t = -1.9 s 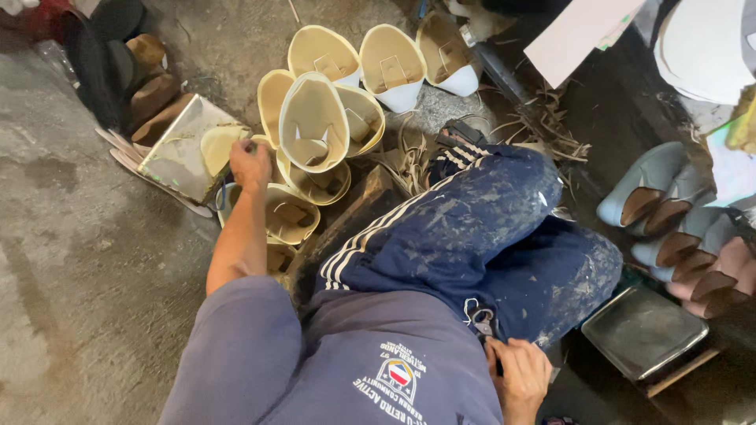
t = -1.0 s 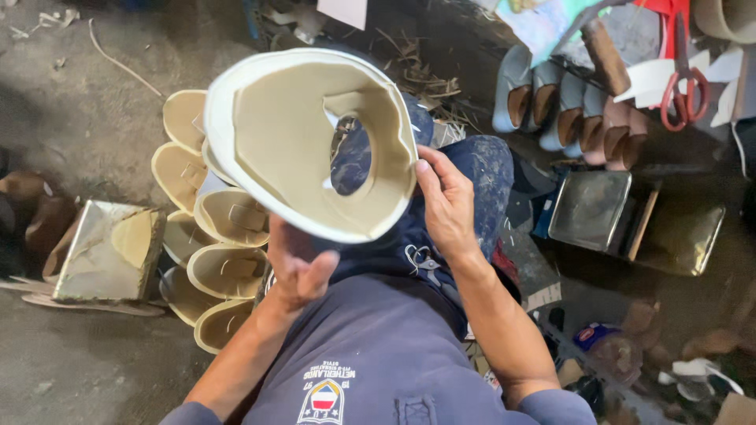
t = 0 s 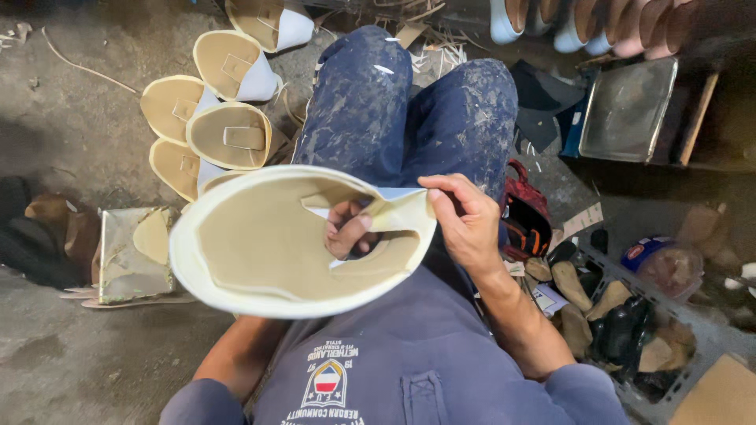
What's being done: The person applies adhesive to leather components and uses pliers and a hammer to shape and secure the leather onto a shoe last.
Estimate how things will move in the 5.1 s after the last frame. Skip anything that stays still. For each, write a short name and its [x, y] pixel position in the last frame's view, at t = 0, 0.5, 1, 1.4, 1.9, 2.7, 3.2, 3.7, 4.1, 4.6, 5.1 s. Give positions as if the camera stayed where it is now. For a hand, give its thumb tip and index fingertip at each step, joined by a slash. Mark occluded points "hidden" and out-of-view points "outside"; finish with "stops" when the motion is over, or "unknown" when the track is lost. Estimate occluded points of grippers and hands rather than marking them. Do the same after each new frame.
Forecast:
light blue shoe upper with beige lining: [301, 242] [328, 208] [311, 263] [346, 264] [395, 223] [368, 226] stops
glue-stained metal tin: [136, 254] [136, 254] [136, 254] [136, 254] [136, 254] [131, 244] [74, 147] [303, 108] [314, 115] [309, 108] [200, 151]
small cream heel stiffener: [157, 237] [157, 237] [157, 237] [157, 237] [157, 237] [157, 237] [157, 237] [157, 237] [362, 140] [384, 115] [520, 88]
left hand: [371, 218]/[367, 222] [387, 225]/[374, 231] [373, 208]/[369, 210] [409, 233]/[390, 206] [206, 172]/[187, 169] [143, 271]/[165, 284] [95, 218]/[87, 201] [284, 184]/[243, 170] [296, 184]/[251, 171] [266, 191]/[267, 171] [151, 216]/[172, 201]
right hand: [433, 188]/[421, 179] [381, 212]/[388, 205] [407, 214]/[397, 153] [404, 209]/[408, 197] [489, 216]/[490, 191] [574, 201]/[574, 185] [345, 176]/[339, 152] [323, 175]/[289, 165] [317, 192]/[288, 179] [422, 103]/[430, 50] [560, 110]/[550, 117]

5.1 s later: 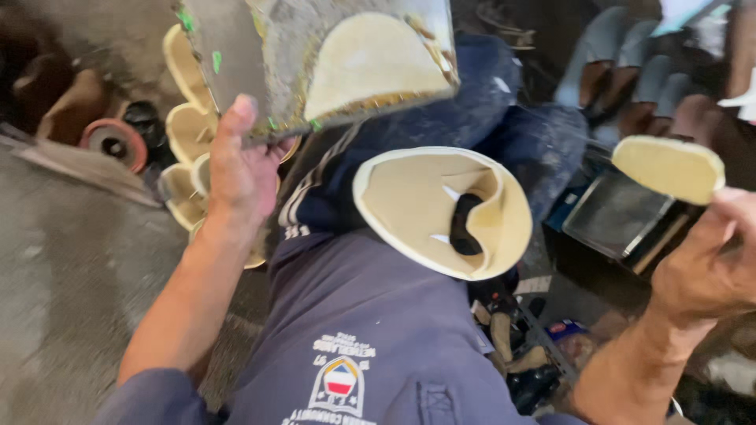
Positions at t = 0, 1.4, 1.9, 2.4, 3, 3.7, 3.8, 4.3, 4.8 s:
light blue shoe upper with beige lining: [443, 213] [448, 207] [454, 209] [519, 250] [407, 228] [364, 159] [354, 144] [413, 150] [439, 180]
glue-stained metal tin: [319, 61] outside hidden hidden hidden hidden hidden hidden hidden
small cream heel stiffener: [667, 169] [554, 188] [554, 188] [554, 188] [554, 188] [554, 188] [554, 188] [581, 177] [491, 138]
left hand: [248, 101]/[265, 97] outside unknown
right hand: [701, 205]/[682, 206] [500, 253]/[540, 224] [512, 249]/[523, 239] [635, 263]/[653, 242] [502, 188]/[524, 163] [547, 211]/[545, 221] [550, 205]/[546, 219] [590, 185]/[594, 192] [510, 128]/[521, 126]

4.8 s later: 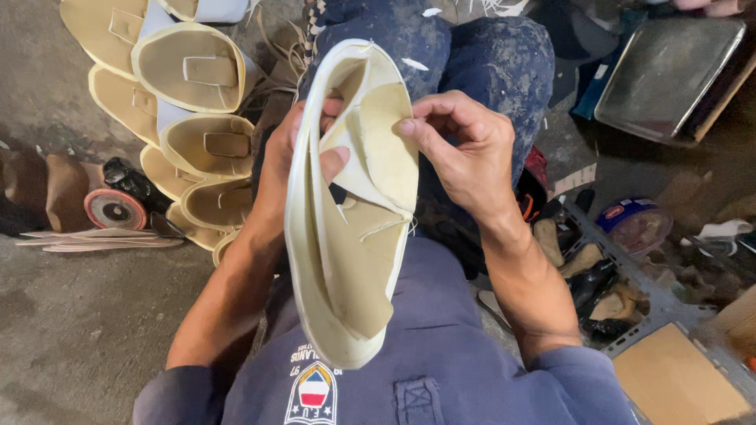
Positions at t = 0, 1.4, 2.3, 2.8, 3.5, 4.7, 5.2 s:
light blue shoe upper with beige lining: [351, 207] [330, 212] [402, 319] [398, 316] [408, 282] [382, 323] [313, 293]
small cream heel stiffener: [387, 139] [384, 134] [434, 208] [423, 202] [425, 188] hidden hidden
left hand: [345, 155]/[340, 111] [344, 156]/[340, 107] [401, 251]/[380, 173] [386, 235]/[367, 177] [355, 193]/[362, 163] [379, 218]/[373, 193] [376, 222]/[352, 182]
right hand: [402, 121]/[415, 112] [435, 128]/[448, 45] [411, 207]/[423, 199] [417, 220]/[426, 162] [439, 232]/[493, 172] [421, 229]/[427, 211] [510, 159]/[509, 121]

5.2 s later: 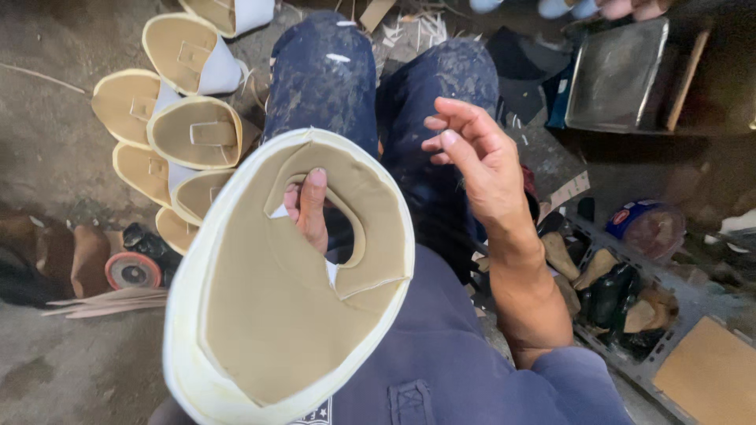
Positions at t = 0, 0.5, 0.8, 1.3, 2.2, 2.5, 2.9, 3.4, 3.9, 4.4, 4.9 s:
light blue shoe upper with beige lining: [289, 277] [358, 268] [355, 218] [391, 253] [391, 253] [391, 253] [391, 253] [391, 253] [391, 253] [391, 253] [315, 214]
glue-stained metal tin: hidden hidden hidden hidden [363, 107] [365, 121] [312, 106] outside [104, 313] [94, 315] [102, 311]
cream crescent toe stiffener: hidden hidden hidden hidden [458, 121] [463, 126] [598, 114] [472, 195] stops
left hand: [345, 212]/[320, 182] [365, 185]/[354, 182] [206, 47]/outside unknown
right hand: [447, 134]/[441, 105] [366, 182]/[358, 152] [441, 192]/[440, 179] [461, 169]/[464, 138] [430, 186]/[502, 136] [449, 189]/[491, 127] [627, 172]/[634, 149] [449, 223]/[454, 193] [466, 213]/[458, 193] [468, 217]/[459, 202] [394, 183]/[381, 172]

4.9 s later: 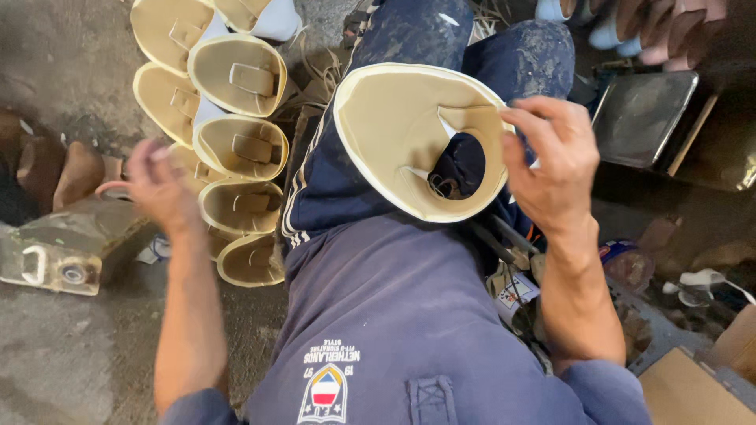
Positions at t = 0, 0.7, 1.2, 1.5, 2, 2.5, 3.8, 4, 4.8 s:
light blue shoe upper with beige lining: [425, 142] [446, 101] [447, 113] [476, 116] [492, 114] [534, 134] [528, 146] [529, 145] [539, 134]
cream crescent toe stiffener: [524, 181] [524, 181] [524, 181] [524, 181] [535, 184] [665, 183] [536, 107] [536, 107] [548, 95]
left hand: [160, 159]/[155, 147] [371, 57]/[381, 69] [411, 121]/[411, 80] [437, 121]/[441, 82] [453, 118]/[457, 81] [494, 135]/[502, 102] [505, 141]/[505, 116] [507, 141]/[507, 117] [521, 103]/[513, 110]
right hand: [508, 129]/[501, 114] [464, 153]/[467, 165] [605, 167]/[603, 145] [551, 177]/[548, 159] [550, 179]/[556, 159] [694, 193]/[694, 195] [574, 116]/[577, 105] [573, 116]/[576, 107] [593, 99]/[607, 91]

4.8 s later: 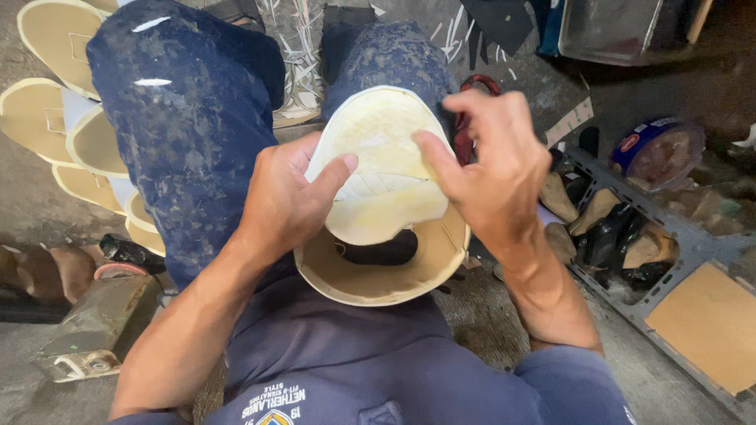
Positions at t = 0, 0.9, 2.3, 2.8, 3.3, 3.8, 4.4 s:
light blue shoe upper with beige lining: [382, 196] [388, 196] [378, 356] [303, 249] [234, 250] outside [324, 173]
cream crescent toe stiffener: [380, 136] [388, 121] hidden hidden hidden hidden hidden
left hand: [350, 159]/[350, 163] [335, 161]/[365, 149] [362, 320]/[370, 294] [238, 240]/[235, 216] [146, 261]/[135, 230] outside [51, 200]/[122, 154]
right hand: [437, 125]/[449, 112] [415, 172]/[447, 169] [395, 343]/[392, 317] unknown

